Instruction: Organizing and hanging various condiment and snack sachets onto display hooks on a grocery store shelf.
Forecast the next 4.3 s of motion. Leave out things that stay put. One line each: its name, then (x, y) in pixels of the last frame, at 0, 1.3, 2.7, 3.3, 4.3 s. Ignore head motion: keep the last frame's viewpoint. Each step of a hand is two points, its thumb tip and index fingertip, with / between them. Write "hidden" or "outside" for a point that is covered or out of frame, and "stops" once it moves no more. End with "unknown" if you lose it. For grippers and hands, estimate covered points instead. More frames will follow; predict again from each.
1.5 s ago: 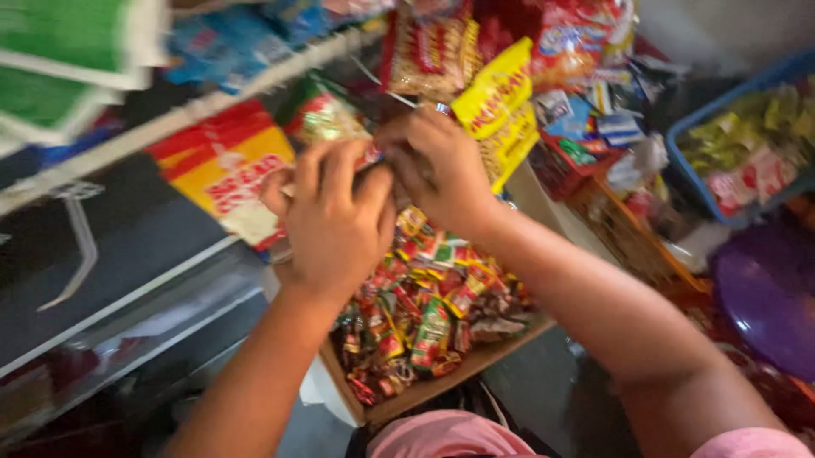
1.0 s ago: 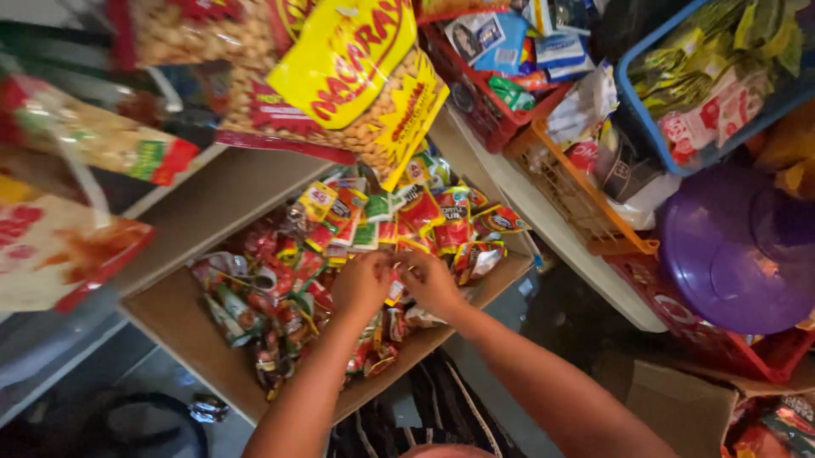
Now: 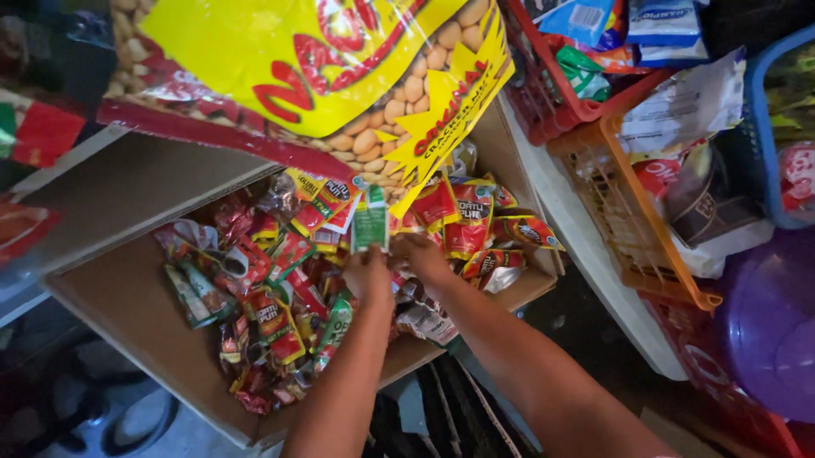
green and white vinegar sachet: (369, 226) outside hidden hidden hidden
right hand: (396, 242)/(389, 239) outside unknown

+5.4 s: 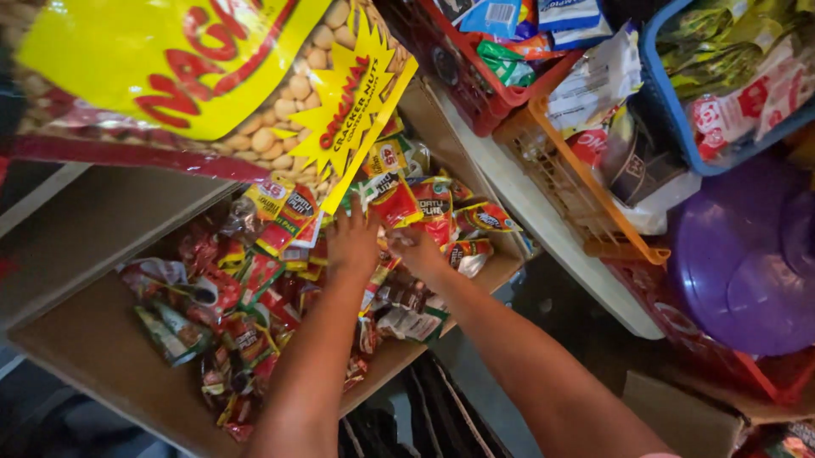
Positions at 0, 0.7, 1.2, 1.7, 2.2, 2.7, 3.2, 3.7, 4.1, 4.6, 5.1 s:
green and white vinegar sachet: hidden (356, 233) (371, 285) (304, 348) outside hidden hidden hidden hidden hidden hidden
left hand: (369, 235)/(372, 208) (374, 269)/(372, 248) (370, 357)/(377, 331) (262, 359)/(258, 335) outside unknown
right hand: (391, 245)/(388, 239) (392, 254)/(386, 249) (379, 282)/(379, 278) (312, 372)/(301, 354) outside unknown

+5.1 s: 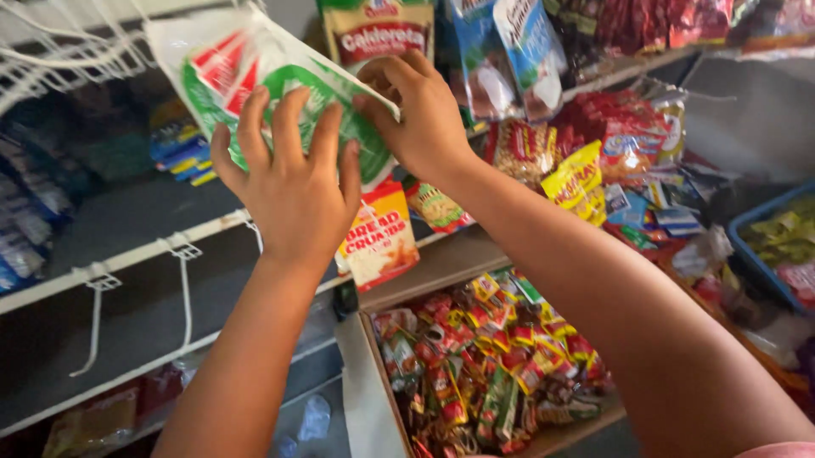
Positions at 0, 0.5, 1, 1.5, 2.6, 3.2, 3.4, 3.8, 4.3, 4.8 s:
green and white vinegar sachet: hidden hidden (517, 395) (497, 397) (507, 368) (456, 324) (432, 303) (401, 312) (323, 197) (305, 163)
left hand: (345, 148)/(331, 119) (507, 249)/(511, 231) (515, 363)/(514, 354) (505, 413)/(499, 398) (492, 368)/(481, 366) (453, 315)/(445, 324) (440, 301)/(424, 307) (392, 243)/(373, 237) (284, 65)/(279, 76) (256, 32)/(256, 44)
right hand: (362, 103)/(369, 76) (509, 241)/(500, 226) (521, 367)/(517, 363) (522, 413)/(517, 406) (506, 357)/(499, 357) (458, 330)/(456, 310) (440, 334)/(432, 299) (391, 234)/(392, 242) (309, 90)/(320, 120) (293, 42)/(304, 86)

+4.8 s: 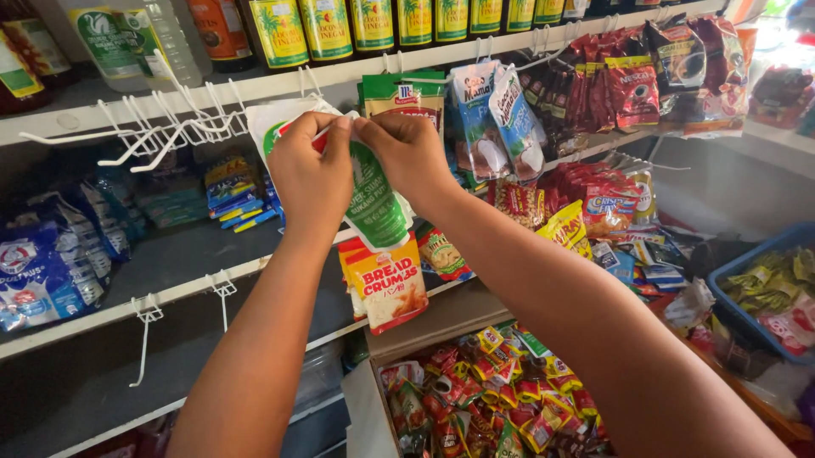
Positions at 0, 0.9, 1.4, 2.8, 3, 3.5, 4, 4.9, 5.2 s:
green and white vinegar sachet: (373, 193) (364, 192) (369, 194) hidden hidden hidden hidden (349, 188) (349, 188)
green and white vinegar sachet: (531, 343) (531, 343) (531, 343) (531, 343) (530, 353) (527, 379) (524, 410) (501, 386) (473, 384)
left hand: (343, 117)/(339, 124) (336, 126)/(321, 125) (340, 172)/(335, 160) (549, 389)/(539, 365) (540, 390)/(532, 366) (534, 392)/(522, 379) (524, 449)/(518, 448) (500, 429)/(472, 397) (466, 396)/(455, 382)
right hand: (359, 123)/(362, 150) (342, 128)/(355, 132) (364, 160)/(380, 174) (559, 382)/(561, 370) (558, 370)/(559, 353) (544, 392)/(542, 379) outside/(537, 453) (506, 380)/(498, 377) (475, 376)/(471, 380)

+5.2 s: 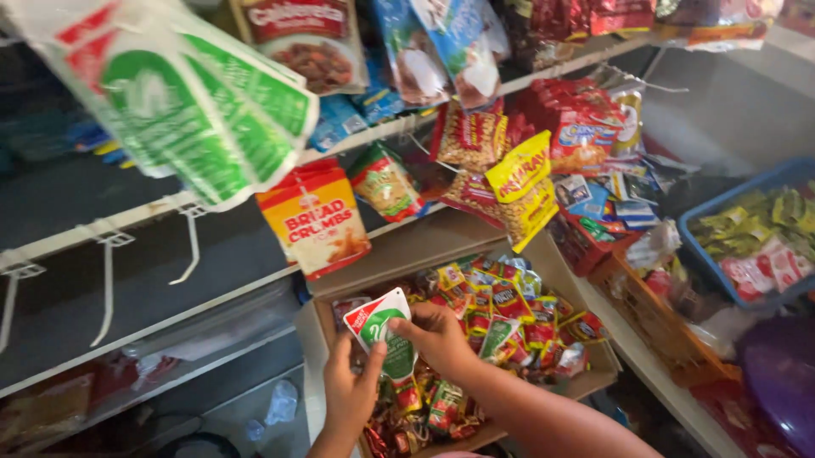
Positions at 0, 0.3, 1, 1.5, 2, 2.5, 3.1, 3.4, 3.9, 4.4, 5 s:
green and white vinegar sachet: (387, 335) (325, 318) (212, 164) (221, 145) (259, 119) (243, 98) (230, 51) (249, 46) hidden hidden hidden
left hand: (381, 346)/(373, 329) (302, 303)/(298, 295) (82, 55)/(67, 39) (83, 20)/(93, 24) (143, 50)/(123, 40) (200, 75)/(157, 53) (203, 71)/(163, 30) (240, 129)/(212, 82) (463, 224)/(468, 209) (491, 317)/(490, 306) (494, 373)/(481, 346)
right hand: (394, 324)/(390, 327) (337, 303)/(334, 303) (155, 70)/(169, 89) (165, 41)/(182, 76) (193, 42)/(215, 57) (177, 14)/(206, 10) (220, 11)/(235, 7) (310, 82)/(309, 57) (471, 219)/(462, 204) (509, 319)/(504, 315) (484, 350)/(478, 342)

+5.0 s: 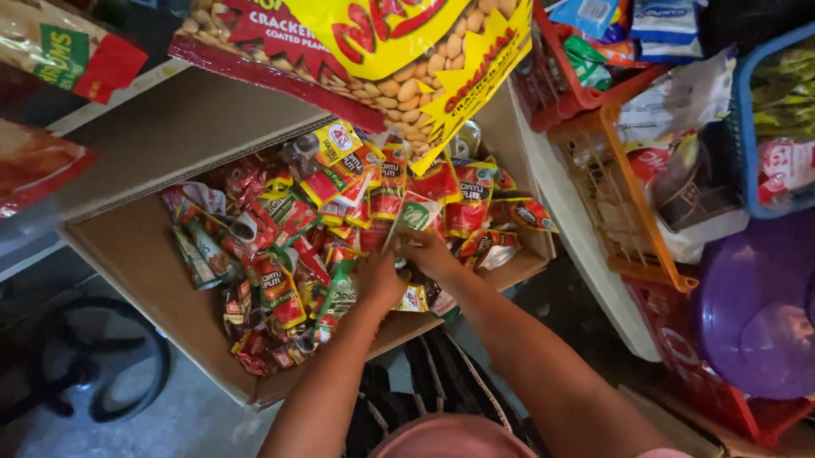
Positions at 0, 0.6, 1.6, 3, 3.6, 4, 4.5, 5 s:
green and white vinegar sachet: (413, 221) (381, 262) outside hidden hidden hidden hidden hidden
left hand: (410, 276)/(395, 238) (359, 248)/(355, 237) outside unknown
right hand: (397, 249)/(392, 233) (392, 251)/(384, 256) outside unknown

